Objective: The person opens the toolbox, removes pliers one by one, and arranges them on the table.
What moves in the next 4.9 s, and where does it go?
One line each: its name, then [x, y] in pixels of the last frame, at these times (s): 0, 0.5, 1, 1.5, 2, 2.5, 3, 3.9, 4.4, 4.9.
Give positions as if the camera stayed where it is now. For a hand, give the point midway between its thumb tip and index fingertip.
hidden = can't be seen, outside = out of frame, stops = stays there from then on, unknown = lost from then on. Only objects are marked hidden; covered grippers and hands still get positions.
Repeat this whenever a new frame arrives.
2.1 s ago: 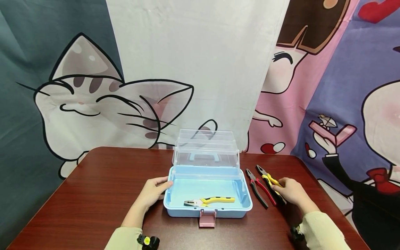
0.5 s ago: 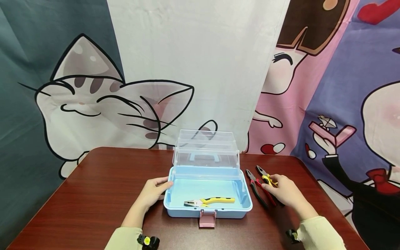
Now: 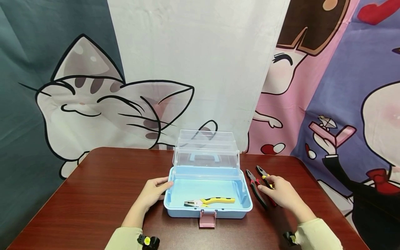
right hand: [262, 184] [258, 184] [255, 185] [251, 185] [247, 186] [244, 187] [240, 188] [232, 189] [227, 192] [225, 194]

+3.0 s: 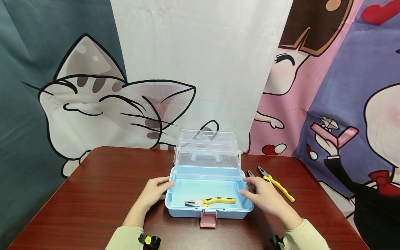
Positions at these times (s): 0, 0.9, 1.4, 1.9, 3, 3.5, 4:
right hand: [241, 188] [233, 190] [228, 192] [226, 194] [220, 200] [219, 204] [217, 204]

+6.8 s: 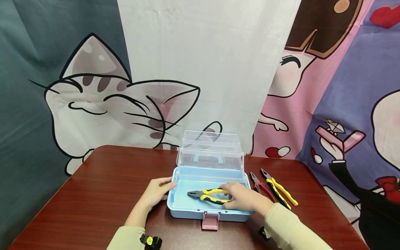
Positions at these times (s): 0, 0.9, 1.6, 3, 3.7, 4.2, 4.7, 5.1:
yellow and black pliers: [208, 195] [210, 191] [215, 188] [231, 181] [240, 181] [246, 180] [253, 178] [259, 178]
right hand: [220, 198] [225, 198] [229, 196] [244, 192] [252, 193] [258, 193] [266, 192] [272, 192]

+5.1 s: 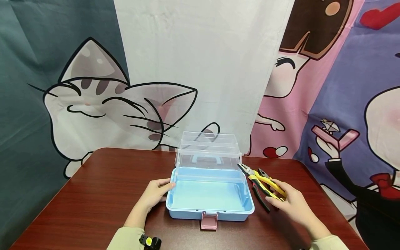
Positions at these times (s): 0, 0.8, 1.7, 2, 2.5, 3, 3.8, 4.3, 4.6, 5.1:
yellow and black pliers: [256, 177] [265, 176] [274, 174] [277, 173] [282, 172] [285, 173] [285, 175] stops
right hand: [269, 191] [276, 189] [284, 188] [287, 186] [293, 186] [294, 185] [296, 186] [296, 187] stops

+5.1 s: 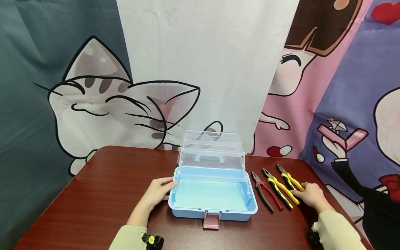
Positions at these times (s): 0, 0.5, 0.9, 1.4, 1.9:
right hand: [298, 189] [298, 187] [296, 189] [293, 193] [292, 196]

